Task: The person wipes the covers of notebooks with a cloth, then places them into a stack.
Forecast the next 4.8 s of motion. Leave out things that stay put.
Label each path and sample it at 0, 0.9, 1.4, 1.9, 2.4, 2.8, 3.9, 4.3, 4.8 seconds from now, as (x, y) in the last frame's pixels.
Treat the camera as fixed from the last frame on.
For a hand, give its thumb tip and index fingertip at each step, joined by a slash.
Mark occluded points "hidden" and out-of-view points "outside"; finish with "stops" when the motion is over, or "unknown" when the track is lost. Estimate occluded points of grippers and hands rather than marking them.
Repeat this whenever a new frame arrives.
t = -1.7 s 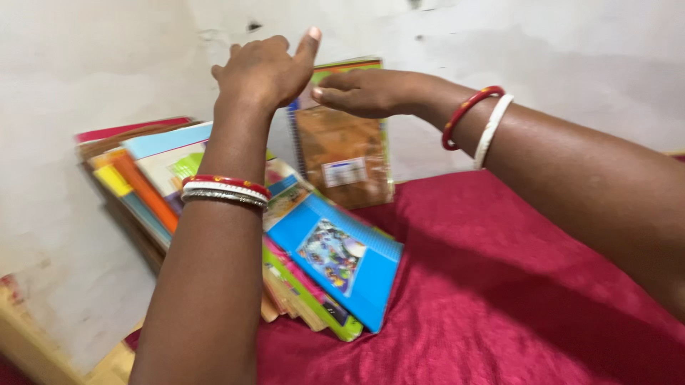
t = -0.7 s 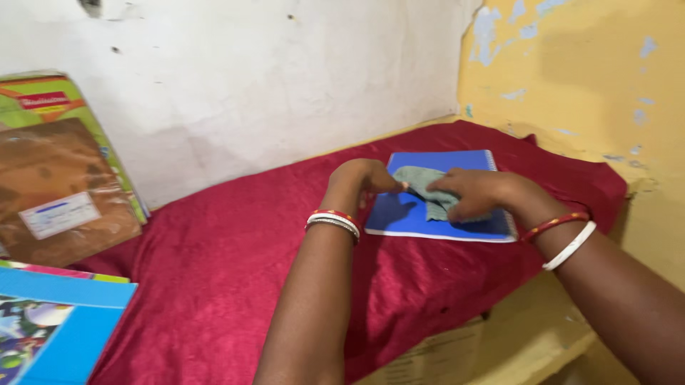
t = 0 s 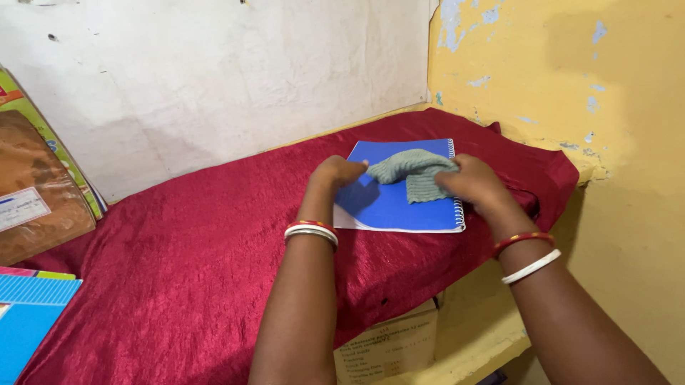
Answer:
blue and pink spiral notebook: (396, 195) (477, 187) (324, 147) (247, 259) (342, 367) (314, 360) (372, 362) (429, 364) (366, 340)
green ribbed cloth: (415, 172) (468, 106) hidden outside (289, 347) (400, 229) (630, 285) (648, 238) (583, 311)
left hand: (366, 174)/(346, 176) (390, 155)/(395, 138) (215, 194)/(326, 162) (227, 284)/(257, 281) (234, 286)/(259, 291) (191, 349)/(236, 259) (344, 304)/(364, 282) (371, 321)/(389, 294) (315, 286)/(336, 260)
right hand: (438, 180)/(447, 168) (512, 102)/(509, 71) (448, 380)/(406, 310) outside (417, 300)/(402, 260) (441, 252)/(410, 206) (659, 260)/(648, 229) outside (638, 287)/(588, 235)

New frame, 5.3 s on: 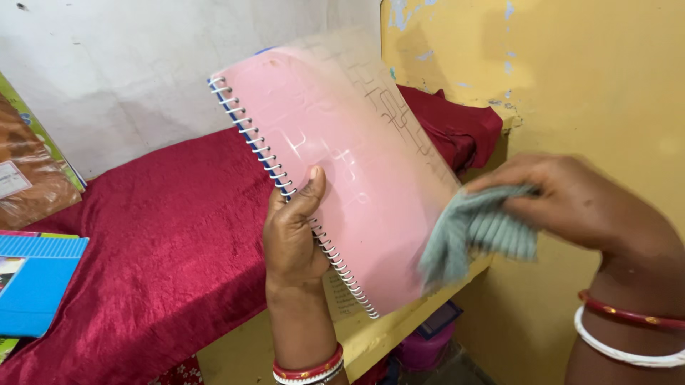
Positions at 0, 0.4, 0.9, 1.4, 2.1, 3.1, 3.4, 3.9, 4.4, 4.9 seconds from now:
blue and pink spiral notebook: (348, 176) (355, 184) (375, 200) (368, 198) (360, 195) (351, 185) (339, 148) (348, 164) (457, 105) (455, 185)
green ribbed cloth: (476, 227) (427, 168) (412, 133) (418, 133) (469, 86) (447, 117) (408, 187) (477, 90) (537, 84) (614, 76)
left hand: (315, 169)/(325, 156) (326, 165)/(333, 157) (331, 177)/(335, 155) (335, 173)/(346, 167) (314, 187)/(327, 170) (309, 166)/(314, 148) (301, 163)/(321, 137) (330, 156)/(331, 145) (506, 224)/(456, 111) (348, 181)/(366, 162)
right hand: (501, 211)/(464, 197) (462, 161)/(445, 131) (456, 141)/(448, 100) (469, 139)/(461, 98) (482, 81)/(486, 40) (467, 121)/(456, 86) (493, 189)/(458, 143) (491, 90)/(504, 55) (488, 95)/(480, 81) (563, 86)/(546, 49)

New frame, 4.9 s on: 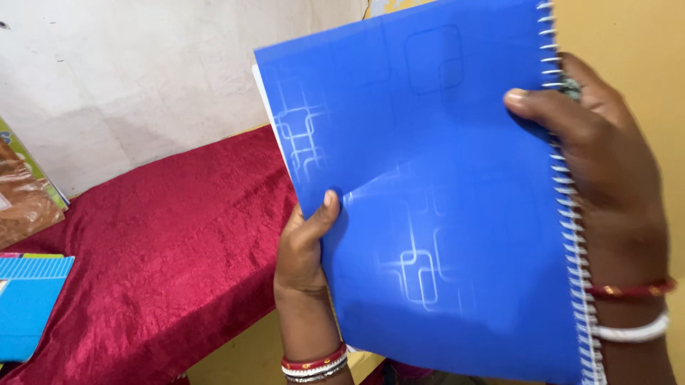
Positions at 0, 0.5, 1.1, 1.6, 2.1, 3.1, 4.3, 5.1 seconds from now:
blue and pink spiral notebook: (433, 192) (353, 166) (381, 197) (362, 172) (377, 171) (327, 154) (519, 179) (349, 205)
green ribbed cloth: (570, 89) (468, 101) (386, 101) (436, 108) (474, 71) (541, 92) hidden (452, 117)
left hand: (330, 191)/(348, 173) (299, 160)/(316, 153) (329, 165)/(341, 162) (311, 169)/(325, 166) (325, 172)/(340, 166) (270, 168)/(289, 159) (378, 168)/(323, 117) (320, 172)/(334, 169)
right hand: (526, 98)/(510, 65) (509, 130)/(498, 105) (428, 136)/(430, 87) (478, 116)/(496, 64) (500, 90)/(533, 28) (547, 96)/(558, 52) (526, 118)/(526, 98) (505, 122)/(517, 67)

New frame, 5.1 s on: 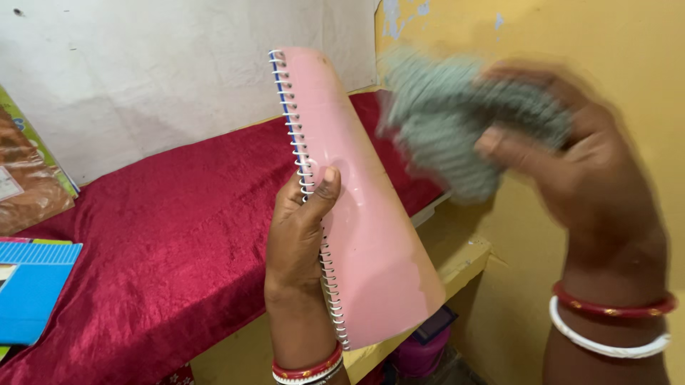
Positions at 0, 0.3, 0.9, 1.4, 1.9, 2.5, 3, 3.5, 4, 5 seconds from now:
blue and pink spiral notebook: (359, 203) (380, 200) (395, 199) (355, 186) (340, 184) (440, 138) (478, 203) (420, 210) (393, 201) (343, 158)
green ribbed cloth: (466, 118) (492, 105) (513, 93) (476, 163) (474, 170) (482, 122) (610, 95) (619, 94) (487, 123) (422, 236)
left hand: (331, 169)/(345, 167) (333, 188)/(351, 176) (349, 198)/(364, 189) (315, 171)/(330, 159) (311, 165)/(326, 176) (479, 210)/(478, 160) (354, 167)/(361, 150) (320, 164)/(342, 154) (347, 163)/(364, 165) (293, 150)/(311, 147)
right hand: (520, 123)/(534, 69) (503, 105)/(511, 64) (519, 83)/(538, 41) (494, 157)/(478, 129) (490, 163)/(474, 143) (458, 146)/(477, 102) (571, 113)/(557, 67) (640, 72)/(623, 76) (499, 118)/(498, 81) (448, 217)/(419, 198)

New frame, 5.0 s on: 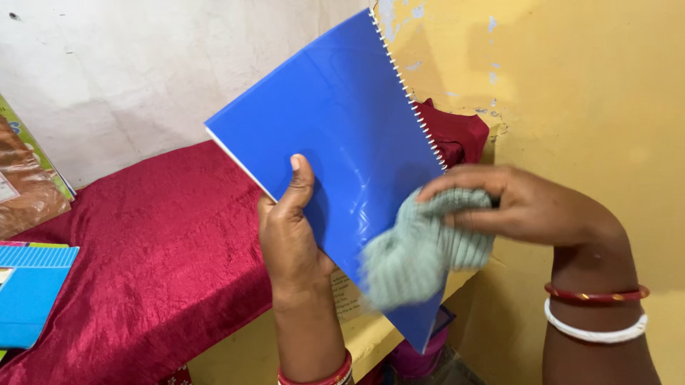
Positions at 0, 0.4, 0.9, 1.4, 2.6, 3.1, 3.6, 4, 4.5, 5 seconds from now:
blue and pink spiral notebook: (348, 166) (387, 174) (497, 162) (484, 230) (425, 219) (380, 176) (368, 192) (387, 208) (459, 138) (453, 236)
green ribbed cloth: (426, 244) (471, 127) (580, 142) (631, 111) (491, 98) (417, 219) (437, 267) (541, 128) hidden hidden
left hand: (298, 159)/(316, 155) (361, 160)/(378, 163) (504, 233)/(473, 156) (375, 195)/(385, 182) (389, 180)/(394, 190) (346, 177)/(353, 170) (327, 166)/(337, 154) (366, 173)/(373, 186) (497, 208)/(484, 141) (347, 186)/(328, 144)
right hand: (452, 225)/(423, 205) (495, 125)/(499, 85) (526, 118)/(540, 94) (583, 113)/(574, 86) (502, 103)/(515, 65) (461, 227)/(430, 200) (491, 250)/(466, 224) (542, 138)/(544, 106) (469, 156)/(481, 137) (560, 89)/(545, 92)

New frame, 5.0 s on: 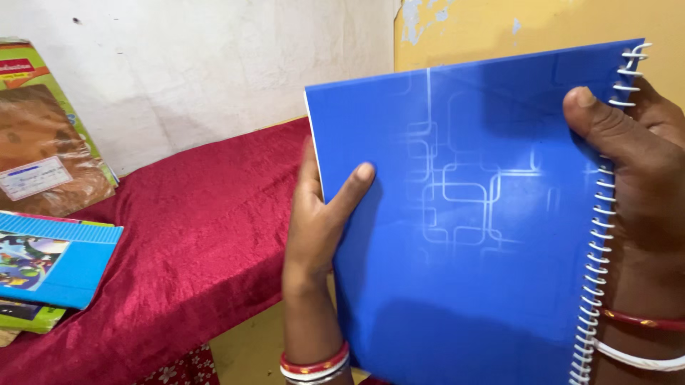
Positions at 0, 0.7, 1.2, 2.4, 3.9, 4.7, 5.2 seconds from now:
blue and pink spiral notebook: (466, 219) (388, 205) (401, 210) (354, 157) (364, 126) (431, 168) (361, 118)
green ribbed cloth: hidden (450, 154) (428, 147) (462, 150) (479, 130) (519, 67) (471, 153)
left hand: (367, 169)/(351, 133) (350, 159)/(359, 153) (366, 166)/(368, 145) (301, 154)/(306, 134) (345, 152)/(364, 157) (391, 167)/(396, 150) (342, 151)/(355, 149)
right hand: (572, 80)/(559, 84) (489, 159)/(481, 122) (488, 143)/(487, 101) (467, 152)/(457, 126) (508, 104)/(508, 79) (539, 37)/(546, 10) (475, 139)/(461, 131)

